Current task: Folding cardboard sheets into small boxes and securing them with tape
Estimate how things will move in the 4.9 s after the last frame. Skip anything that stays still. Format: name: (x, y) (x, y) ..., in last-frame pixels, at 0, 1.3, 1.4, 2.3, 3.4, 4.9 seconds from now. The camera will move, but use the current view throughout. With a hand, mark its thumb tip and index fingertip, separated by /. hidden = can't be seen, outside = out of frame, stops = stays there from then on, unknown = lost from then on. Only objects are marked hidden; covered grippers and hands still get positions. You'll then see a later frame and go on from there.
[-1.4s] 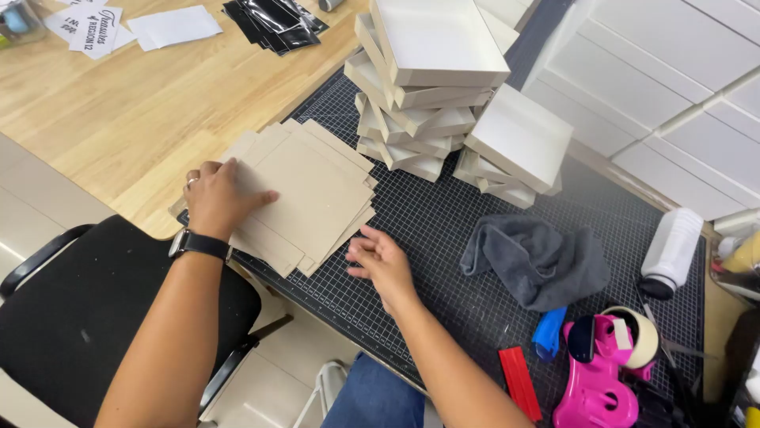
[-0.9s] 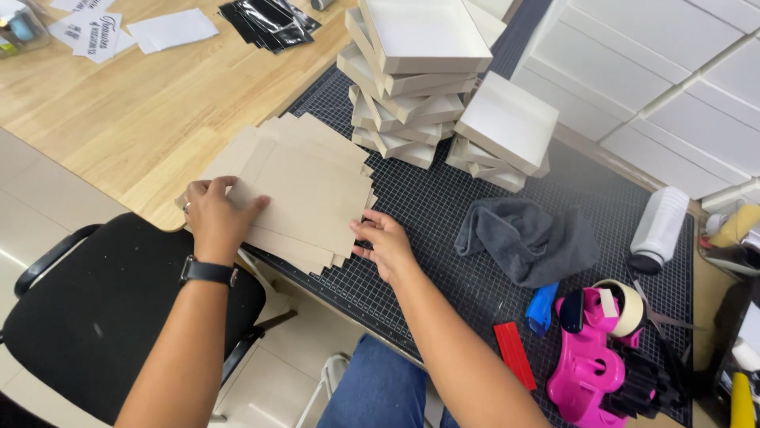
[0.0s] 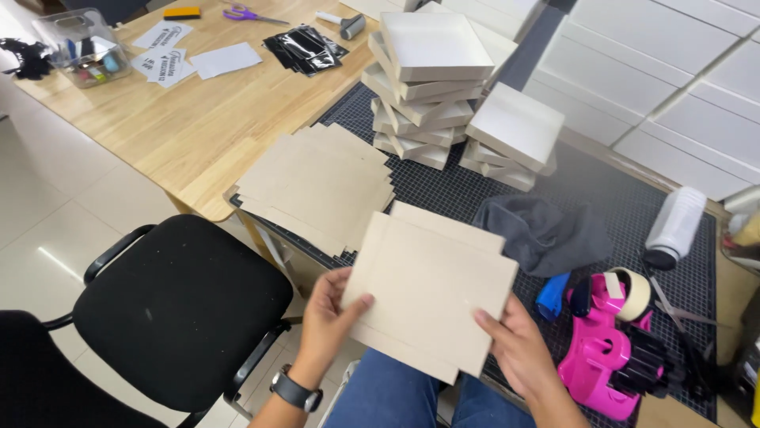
flat die-cut cardboard sheet: (430, 289) (459, 301) (457, 303) (473, 291) (426, 285) (425, 241)
left hand: (369, 302)/(356, 276) (427, 363)/(449, 346) (428, 363)/(449, 347) (448, 352)/(473, 340) (393, 304)/(385, 300) (395, 294)/(421, 253)
right hand: (478, 315)/(481, 284) (511, 346)/(516, 310) (509, 346)/(514, 312) (530, 330)/(531, 297) (698, 373)/(678, 342) (686, 338)/(683, 340)

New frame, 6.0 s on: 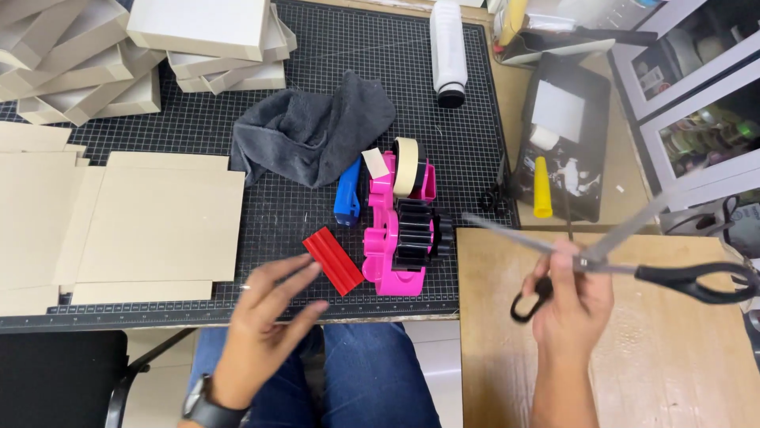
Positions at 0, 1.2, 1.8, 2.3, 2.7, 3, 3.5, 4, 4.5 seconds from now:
black-handled scissors: (588, 263) (511, 276) (568, 269) (486, 185) (460, 147) (454, 155) (453, 165) stops
left hand: (325, 308)/(317, 268) (397, 290)/(383, 247) (398, 290)/(407, 281) (413, 299)/(408, 263) (414, 283)/(403, 223) (409, 308)/(406, 273) (408, 298)/(402, 289) (373, 267)/(382, 229) (371, 262)/(379, 232)
right hand: (560, 257)/(559, 248) (488, 282)/(482, 272) (544, 263)/(546, 252) (469, 176)/(469, 184) (460, 159)/(467, 140) (460, 165)/(471, 144) (409, 271)/(421, 262) (396, 271)/(410, 262) (400, 323)/(426, 274)

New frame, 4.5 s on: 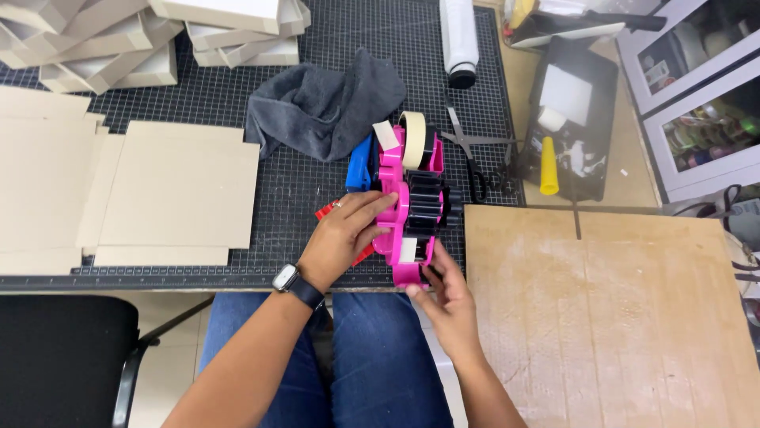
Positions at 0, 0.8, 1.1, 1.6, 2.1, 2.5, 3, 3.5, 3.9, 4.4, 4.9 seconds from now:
left hand: (386, 227)/(394, 197) (400, 281)/(397, 240) stops
right hand: (411, 287)/(437, 241) (415, 261)/(416, 255) (414, 256)/(414, 258) (419, 265)/(418, 265) (419, 272)/(420, 267) (420, 278)/(418, 267) (418, 266)/(413, 269) (421, 263)/(414, 264) (423, 261)/(412, 287) (407, 282)/(406, 267) (409, 277)/(409, 273)

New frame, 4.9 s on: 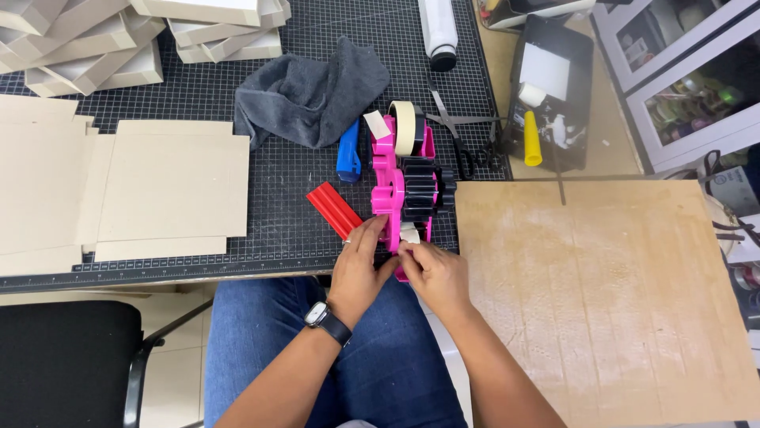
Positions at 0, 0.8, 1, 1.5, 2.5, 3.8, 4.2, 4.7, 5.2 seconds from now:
short piece of masking tape: hidden (407, 251) (406, 251) (404, 256) (403, 254) (409, 279) (387, 208) (387, 127) (380, 132)
left hand: (399, 259)/(387, 215) (402, 259)/(387, 215) (402, 259)/(387, 214) (398, 260)/(386, 215) (401, 264)/(387, 213) (404, 282)/(404, 280) (377, 217)/(382, 214) (369, 133)/(371, 138) (402, 240)/(402, 207)
right hand: (403, 251)/(402, 247) (414, 260)/(410, 259) (411, 261)/(409, 259) (404, 275)/(403, 273) (415, 257)/(409, 257) (417, 281)/(410, 273) (423, 296)/(418, 238) (437, 255)/(439, 232) (415, 235)/(412, 232)

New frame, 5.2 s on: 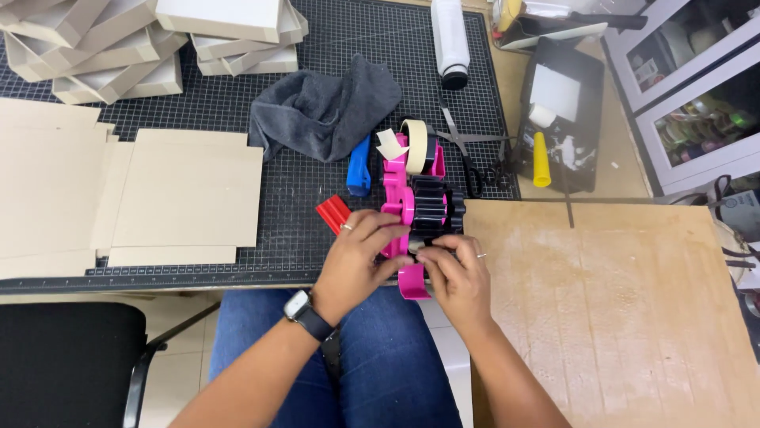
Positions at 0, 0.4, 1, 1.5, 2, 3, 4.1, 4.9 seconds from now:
left hand: (410, 260)/(411, 228) (407, 269)/(409, 229) (410, 274)/(409, 232) (422, 258)/(423, 252) (425, 243)/(427, 238) (394, 131)/(385, 126) (379, 235)/(368, 205) (407, 305)/(394, 249)
right hand: (422, 255)/(420, 252) (425, 263)/(423, 261) (426, 266)/(424, 262) (472, 232)/(482, 191) (458, 184)/(442, 185) (450, 181)/(442, 185) (455, 186)/(442, 192) (451, 181)/(443, 187)

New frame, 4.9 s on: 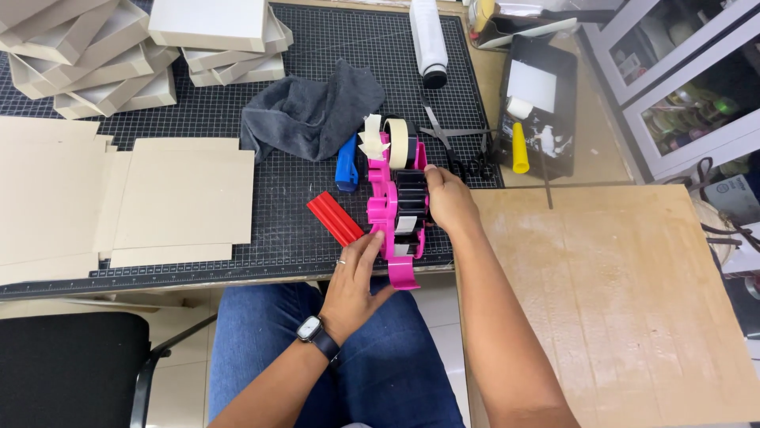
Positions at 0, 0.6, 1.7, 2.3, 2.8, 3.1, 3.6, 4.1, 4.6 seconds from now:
left hand: (398, 286)/(382, 232) (400, 278)/(389, 242) stops
right hand: (432, 165)/(426, 174) (432, 244)/(436, 248) (408, 253)/(410, 252) (406, 256)/(407, 254) (403, 260)/(405, 253) (400, 270)/(401, 262) (405, 253)/(407, 252) (397, 262)/(396, 255) (413, 266)/(414, 261)

